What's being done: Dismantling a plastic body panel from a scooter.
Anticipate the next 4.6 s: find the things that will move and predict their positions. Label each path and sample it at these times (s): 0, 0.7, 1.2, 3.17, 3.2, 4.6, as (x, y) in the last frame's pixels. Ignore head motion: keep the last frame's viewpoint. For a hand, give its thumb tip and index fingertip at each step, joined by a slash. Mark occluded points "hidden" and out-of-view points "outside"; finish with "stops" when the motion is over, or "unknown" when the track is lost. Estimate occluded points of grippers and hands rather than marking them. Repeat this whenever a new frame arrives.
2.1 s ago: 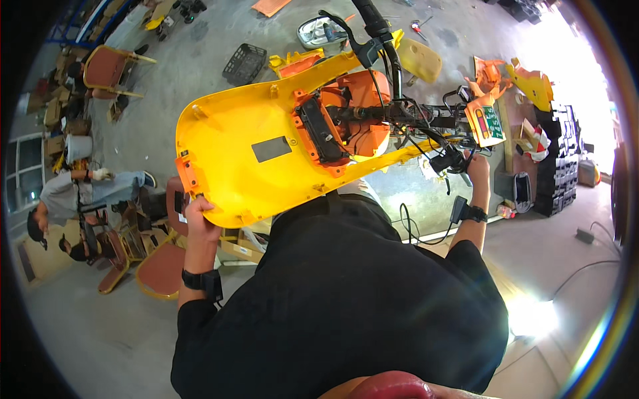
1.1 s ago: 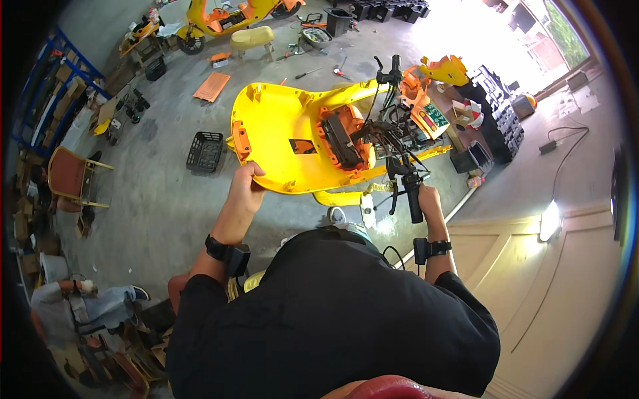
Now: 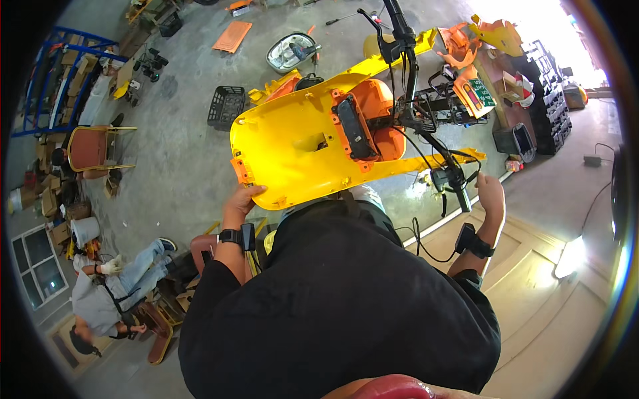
left hand: (264, 188)/(265, 173) (265, 184)/(268, 168) (255, 182)/(255, 165) (259, 154)/(260, 146) stops
right hand: (478, 173)/(479, 186) (389, 144)/(390, 140) (370, 147)/(369, 144) (341, 105)/(340, 103) (341, 105)/(340, 102) (336, 111)/(335, 105)

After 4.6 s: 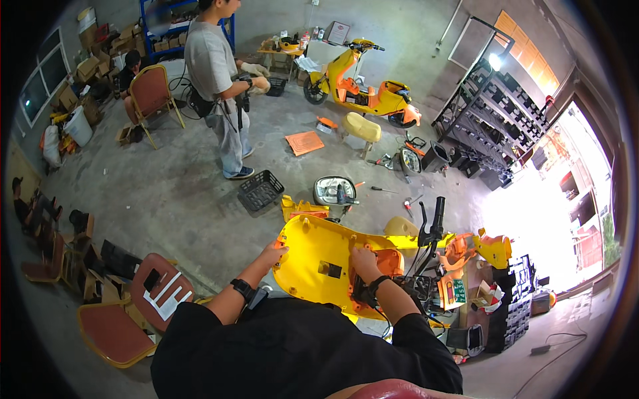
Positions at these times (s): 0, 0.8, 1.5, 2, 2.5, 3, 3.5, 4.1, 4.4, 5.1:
right hand: (355, 257)/(357, 253) (358, 258)/(360, 253) (367, 256)/(369, 253) (365, 257)/(369, 256) (367, 255)/(367, 254) (361, 258)/(362, 256) (360, 259)/(361, 255) stops

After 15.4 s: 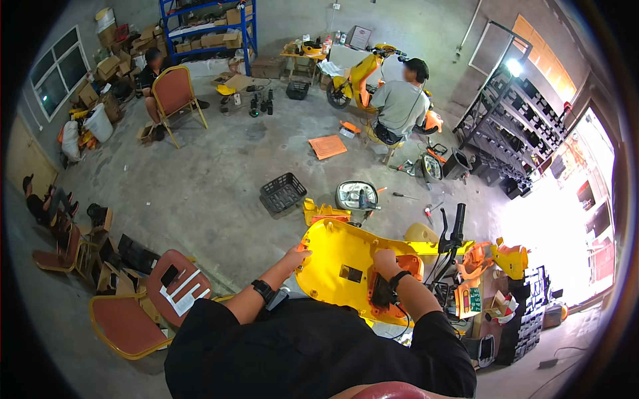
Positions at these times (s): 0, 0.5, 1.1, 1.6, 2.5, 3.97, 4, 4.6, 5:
left hand: (311, 252)/(313, 248) (311, 252)/(313, 247) (329, 236)/(336, 240) (322, 252)/(321, 259) (300, 255)/(295, 252) (300, 255)/(296, 247) stops
right hand: (378, 262)/(378, 261) (378, 264)/(379, 260) (343, 256)/(345, 253) (376, 269)/(376, 269) (378, 301)/(380, 300) stops

